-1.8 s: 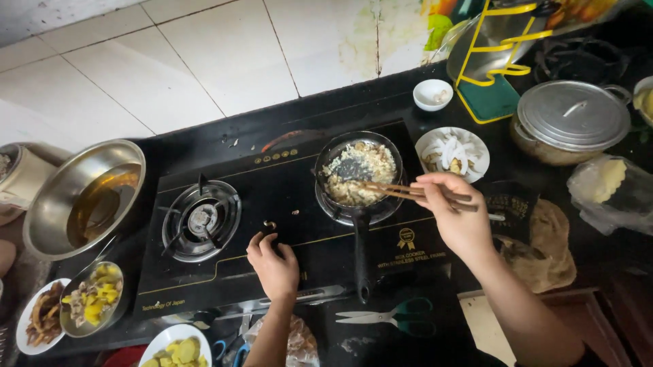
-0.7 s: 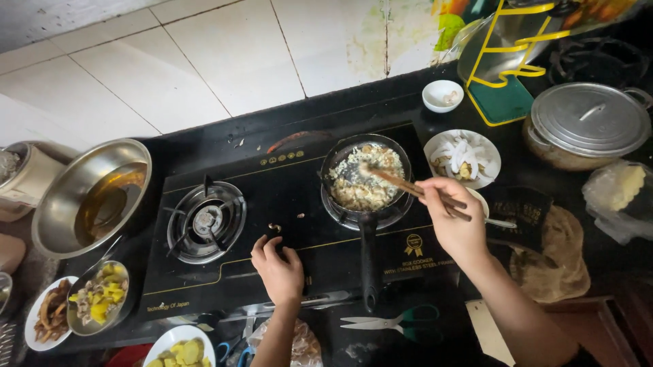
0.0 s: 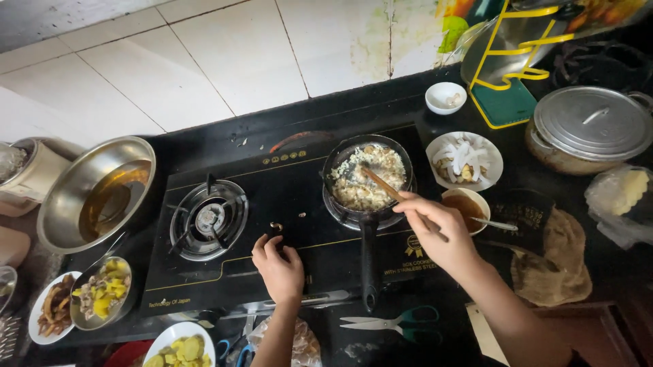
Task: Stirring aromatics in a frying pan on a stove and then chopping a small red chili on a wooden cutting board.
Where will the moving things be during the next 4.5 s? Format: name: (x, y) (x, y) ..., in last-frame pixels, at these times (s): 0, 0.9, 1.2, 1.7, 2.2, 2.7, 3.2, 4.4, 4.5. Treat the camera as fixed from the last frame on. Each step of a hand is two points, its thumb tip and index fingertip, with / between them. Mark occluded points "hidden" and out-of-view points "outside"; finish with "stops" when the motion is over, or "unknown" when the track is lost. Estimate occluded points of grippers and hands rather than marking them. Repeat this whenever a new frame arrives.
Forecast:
pair of wooden chopsticks: (404, 203) (427, 194) (423, 211) (416, 203) (390, 175) (445, 196) (438, 200) (432, 197) (419, 205)
right hand: (406, 216)/(396, 213) (438, 187)/(439, 178) (434, 211)/(432, 206) (425, 203)/(414, 200) (363, 187)/(357, 182) (458, 182)/(472, 169) (452, 187)/(450, 173) (442, 185)/(443, 173) (429, 196)/(429, 184)

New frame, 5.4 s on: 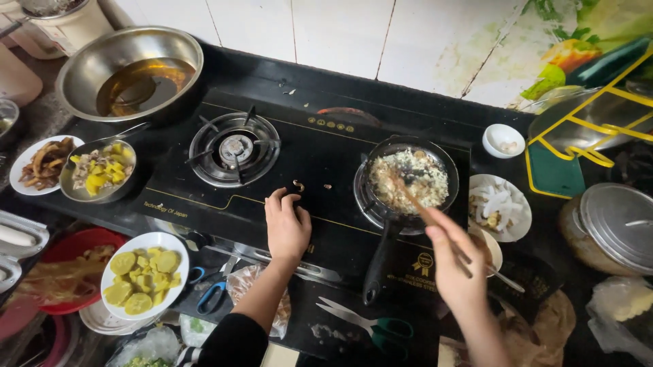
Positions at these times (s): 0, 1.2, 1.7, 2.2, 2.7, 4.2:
pair of wooden chopsticks: (431, 221) (452, 205) (444, 214) (448, 227) (475, 213) (459, 200)
right hand: (428, 227)/(426, 208) (455, 210)/(461, 190) (444, 219)/(442, 201) (454, 225)/(446, 207) (478, 206)/(468, 193) (462, 190)/(448, 184)

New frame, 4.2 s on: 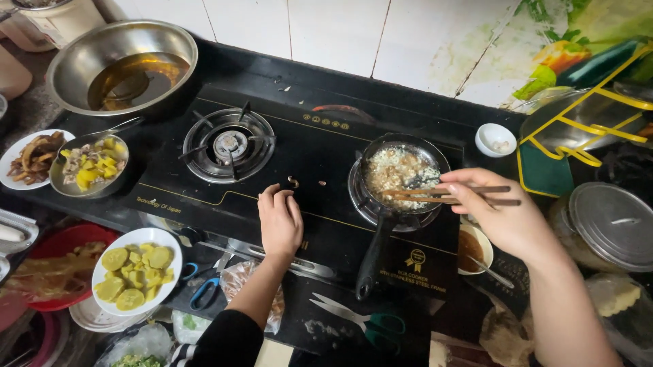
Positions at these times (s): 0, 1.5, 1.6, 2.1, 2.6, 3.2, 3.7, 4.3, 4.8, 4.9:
pair of wooden chopsticks: (451, 196) (430, 177) (441, 166) (440, 185) (456, 177) (472, 174) (480, 165) (468, 164) (470, 203) (467, 215)
left hand: (290, 198)/(290, 192) (290, 197)/(290, 194) (290, 197)/(289, 195) (290, 197)/(291, 195) (290, 197)/(291, 193) (291, 198)/(292, 193) (292, 198)/(292, 193) (291, 198)/(292, 193) (289, 201)/(293, 199) (293, 204)/(298, 204)
right hand: (454, 186)/(440, 180) (430, 170)/(421, 158) (447, 160)/(440, 148) (434, 174)/(423, 161) (455, 171)/(444, 163) (468, 169)/(456, 161) (479, 156)/(468, 148) (469, 155)/(457, 144) (465, 196)/(460, 180) (469, 213)/(464, 198)

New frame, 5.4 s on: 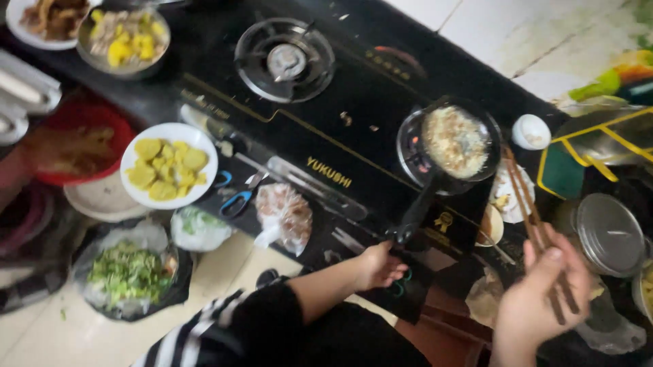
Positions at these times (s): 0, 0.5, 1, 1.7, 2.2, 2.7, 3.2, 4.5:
pair of wooden chopsticks: (537, 232) (525, 245) (512, 243) (522, 248) (517, 253) (520, 269) (534, 271) (507, 196)
black stove control knob: (384, 231) (396, 230) (400, 231) (401, 234) (399, 234) (395, 237) (396, 237) (399, 234)
left hand: (390, 241)/(400, 260) (393, 232)/(414, 253) (392, 231)/(414, 254) (390, 233)/(416, 251) (388, 234)/(414, 251) (391, 233)/(413, 253) (400, 234)/(406, 250) (403, 231)/(408, 245)
right hand: (559, 251)/(558, 240) (555, 270)/(551, 253) (539, 271)/(532, 251) (550, 280)/(542, 257) (540, 283)/(538, 261) (545, 288)/(548, 271) (560, 292)/(562, 276) (533, 214)/(532, 197)

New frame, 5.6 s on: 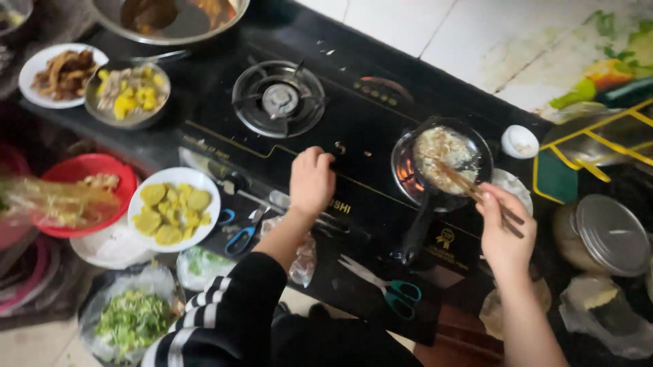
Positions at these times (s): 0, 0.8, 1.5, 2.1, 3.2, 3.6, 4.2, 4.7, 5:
pair of wooden chopsticks: (477, 196) (481, 176) (477, 169) (475, 165) (485, 200) (497, 198) (508, 200) (535, 190) (537, 196)
right hand: (491, 196)/(484, 189) (482, 179)/(484, 167) (473, 173)/(475, 159) (468, 172)/(474, 156) (479, 200)/(479, 184) (496, 200)/(497, 185) (509, 195)/(508, 181) (538, 185)/(533, 176) (538, 188)/(528, 177)

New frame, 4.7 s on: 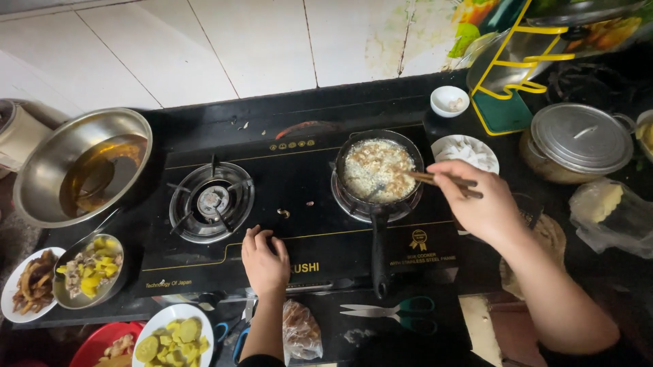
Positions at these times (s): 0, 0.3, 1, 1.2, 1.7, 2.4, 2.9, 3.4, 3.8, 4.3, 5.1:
pair of wooden chopsticks: (439, 181) (441, 187) (434, 166) (434, 166) (425, 162) (411, 172) (422, 149) (399, 162) (394, 156) (409, 139) (411, 152)
right hand: (437, 177)/(431, 169) (437, 182)/(427, 173) (434, 162)/(426, 153) (428, 161)/(422, 152) (417, 158)/(409, 145) (405, 167)/(395, 157) (416, 145)/(409, 134) (387, 157)/(379, 149) (384, 151)/(373, 143) (400, 132)/(391, 122) (402, 149)/(394, 141)

